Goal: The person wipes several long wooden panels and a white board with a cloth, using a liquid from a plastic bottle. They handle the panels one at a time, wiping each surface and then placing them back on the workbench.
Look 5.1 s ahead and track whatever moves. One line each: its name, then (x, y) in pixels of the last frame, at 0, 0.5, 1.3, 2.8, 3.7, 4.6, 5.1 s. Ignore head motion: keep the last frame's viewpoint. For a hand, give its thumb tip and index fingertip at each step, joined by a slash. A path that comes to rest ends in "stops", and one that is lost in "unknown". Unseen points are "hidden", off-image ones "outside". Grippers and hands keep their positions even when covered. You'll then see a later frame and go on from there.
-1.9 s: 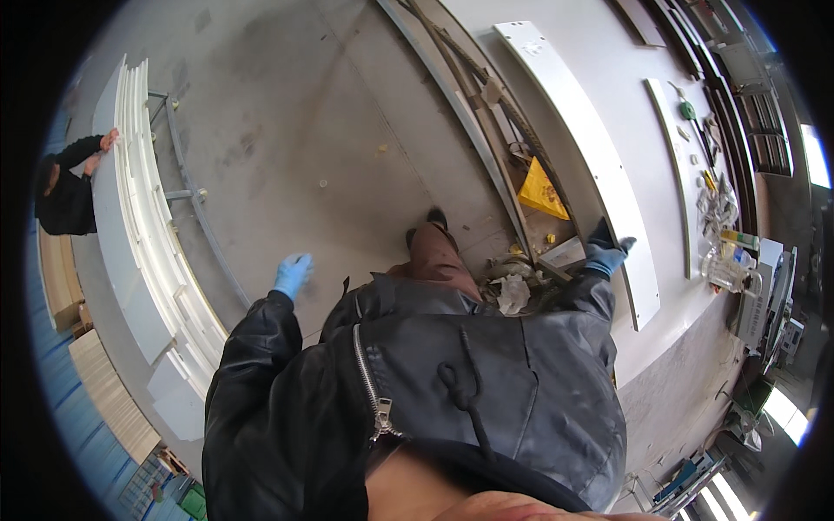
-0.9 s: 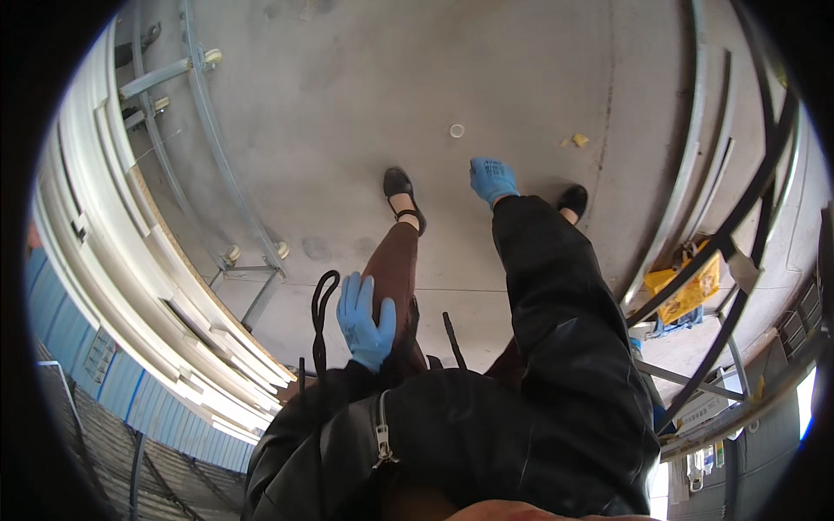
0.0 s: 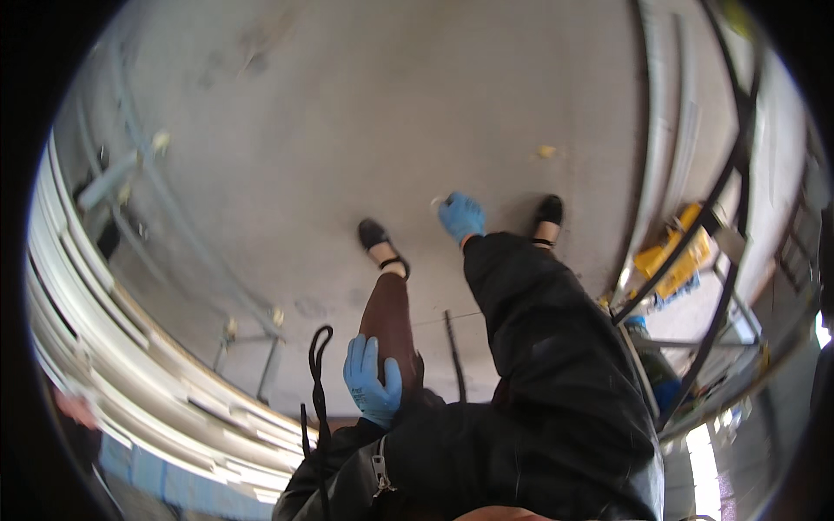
small white tape roll: (438, 203) (734, 376) hidden hidden hidden hidden hidden
beige cloth: hidden hidden hidden hidden hidden (811, 372) (743, 385)
left hand: (389, 362)/(374, 343) (410, 332)/(389, 305) unknown
right hand: (441, 202)/(448, 206) (729, 363)/(724, 357) (777, 366)/(775, 353) unknown

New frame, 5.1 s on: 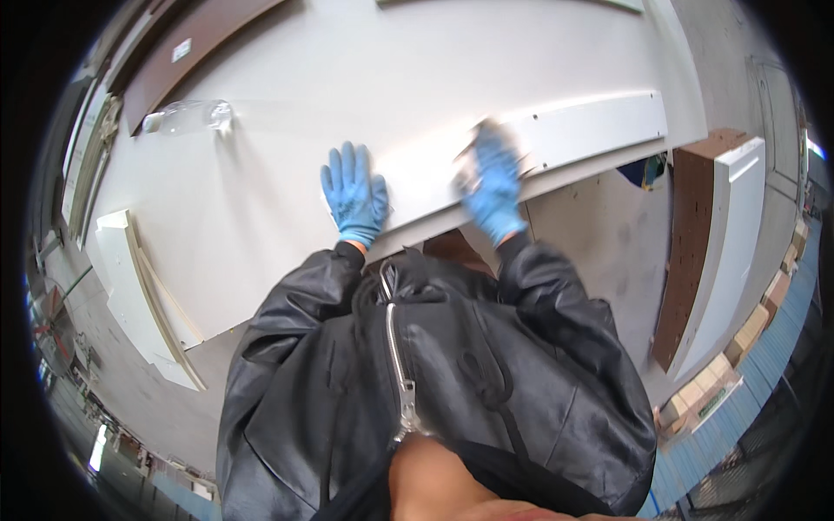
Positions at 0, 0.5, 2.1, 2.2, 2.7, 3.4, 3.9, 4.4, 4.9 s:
beige cloth: (490, 154) (453, 174) (494, 136) (495, 137) (512, 151) (516, 151) (529, 150) (549, 125) (510, 137)
clear plastic bottle: (192, 119) (192, 119) (409, 227) (412, 226) (467, 223) (473, 215) (482, 203) (389, 52) (397, 58)
left hand: (379, 178)/(363, 149) (376, 179)/(357, 149) (440, 191)/(442, 202) (443, 192)/(445, 203) (478, 181)/(493, 197) (483, 174)/(489, 195) (493, 187)/(485, 179) (401, 62)/(370, 37) (407, 166)/(398, 131)
right hand: (468, 172)/(486, 139) (453, 189)/(444, 156) (534, 144)/(500, 128) (534, 146)/(502, 130) (495, 191)/(525, 156) (517, 176)/(519, 153) (557, 156)/(534, 140) (526, 141)/(537, 123) (468, 153)/(489, 128)

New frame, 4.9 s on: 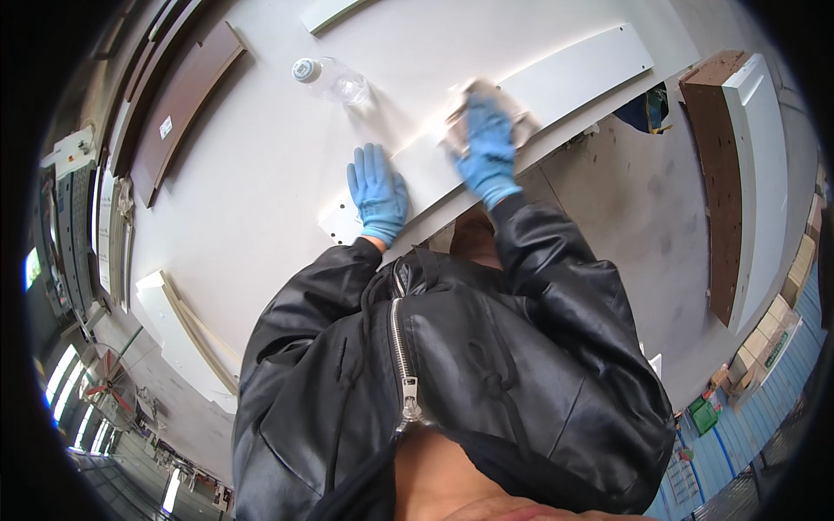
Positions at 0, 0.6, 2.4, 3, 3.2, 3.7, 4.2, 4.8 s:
beige cloth: (485, 117) (453, 121) (543, 85) (566, 59) (626, 27) (621, 33) (628, 51) (632, 41)
left hand: (393, 174)/(374, 144) (388, 178)/(372, 151) (375, 177)/(374, 158) stops
right hand: (451, 145)/(464, 115) (437, 135)/(440, 104) (536, 89)/(536, 61) (548, 61)/(555, 38) (605, 25)/(617, 14) (593, 36)/(616, 21) (607, 54)/(631, 42) (603, 42)/(629, 30)

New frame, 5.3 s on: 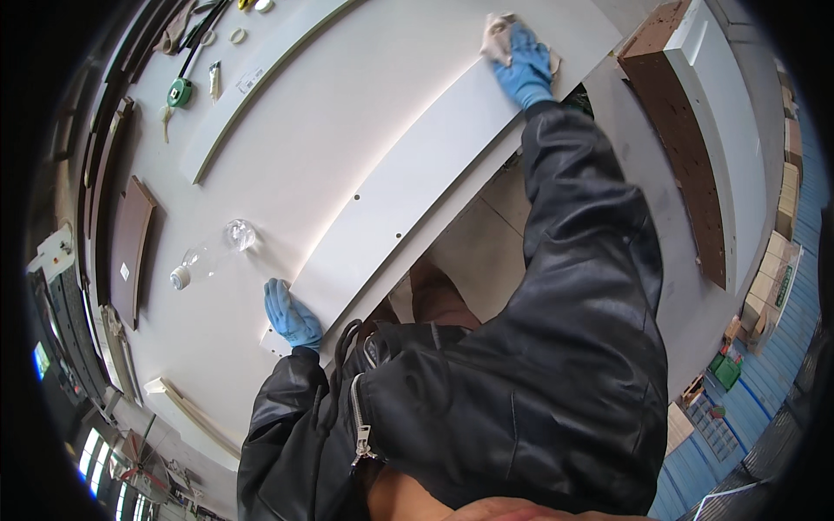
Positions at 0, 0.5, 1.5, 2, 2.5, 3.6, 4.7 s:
beige cloth: (513, 43) (483, 59) (485, 61) (391, 190) (316, 271) (282, 316) (303, 338)
left hand: (290, 298)/(281, 282) (290, 297)/(280, 281) (296, 295)/(283, 276) (293, 303)/(271, 290) (315, 340)/(280, 338) (337, 294)/(299, 260) (346, 281)/(312, 247)
right hand: (475, 54)/(497, 28) (462, 75)/(465, 45) (444, 67)/(471, 38) (387, 206)/(357, 186) (317, 297)/(295, 270) (296, 336)/(274, 321) (318, 374)/(298, 351)

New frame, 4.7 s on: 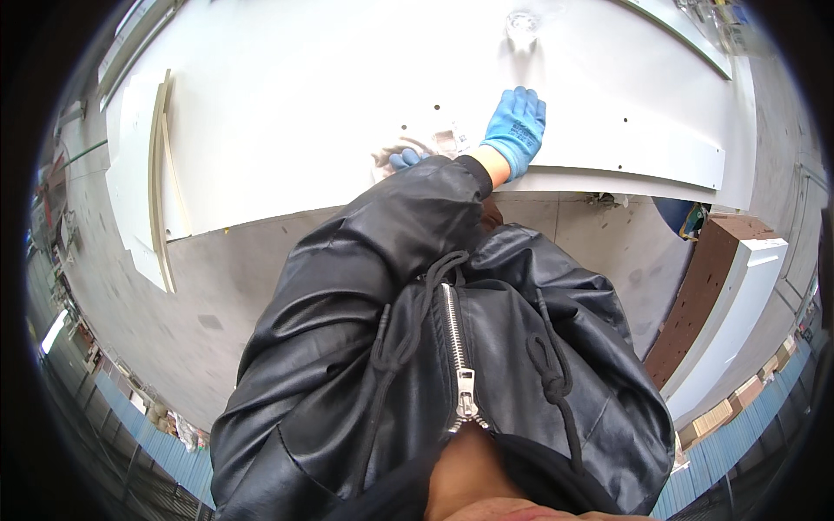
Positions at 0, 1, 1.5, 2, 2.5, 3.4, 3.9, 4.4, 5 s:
beige cloth: (416, 151) (493, 182) (627, 159) (626, 154) (542, 152) (546, 193) (622, 222) (545, 172) (641, 125)
long white panel with printed back: (602, 142) (602, 142) (602, 142) (602, 142) (602, 142) (602, 141) (605, 170) (581, 154) (565, 153)
left hand: (520, 150)/(538, 100) (548, 138)/(531, 99) (451, 141)/(422, 97) (451, 172)/(432, 101) (440, 175)/(433, 99) (415, 170)/(440, 102) (425, 244)/(461, 197) (405, 161)/(439, 182) (407, 170)/(432, 177)
right hand: (390, 198)/(389, 159) (494, 199)/(486, 176) (630, 167)/(629, 160) (608, 148)/(623, 135) (514, 171)/(532, 148) (534, 214)/(566, 194) (617, 239)/(614, 230) (503, 188)/(528, 158) (612, 106)/(652, 107)

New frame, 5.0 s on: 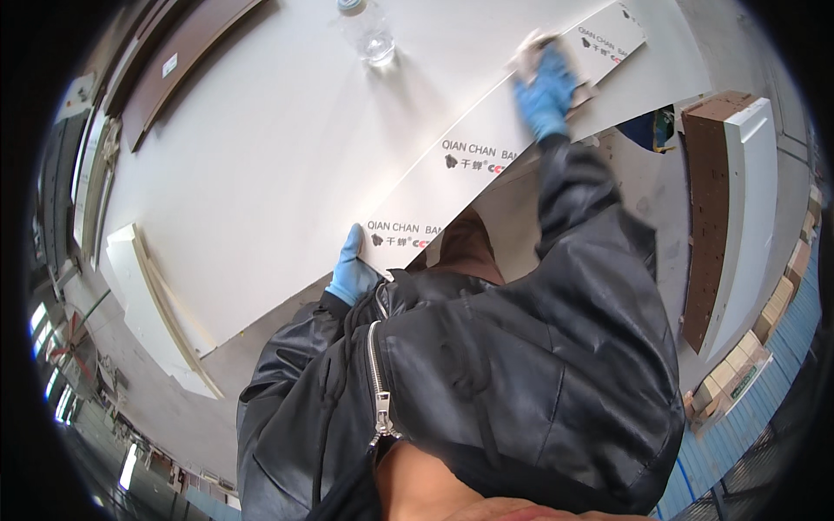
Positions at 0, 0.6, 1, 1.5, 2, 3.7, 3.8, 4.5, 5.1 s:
beige cloth: (549, 69) (621, 40) (457, 155) (488, 122) (626, 10) (640, 28) (642, 28) (615, 48) (591, 60)
long white panel with printed back: (489, 138) (492, 140) (497, 130) (494, 131) (504, 120) (522, 103) stops
left hand: (353, 228)/(381, 221) (348, 235)/(372, 233) (352, 234)/(377, 231) (353, 231)/(374, 226) (338, 248)/(354, 243) stops
right hand: (510, 67)/(551, 44) (594, 25)/(629, 21) (439, 188)/(438, 144) (456, 142)/(465, 104) (605, 2)/outside (613, 21)/(632, 12) (616, 22)/(638, 15) (597, 54)/(614, 38) (559, 71)/(583, 44)

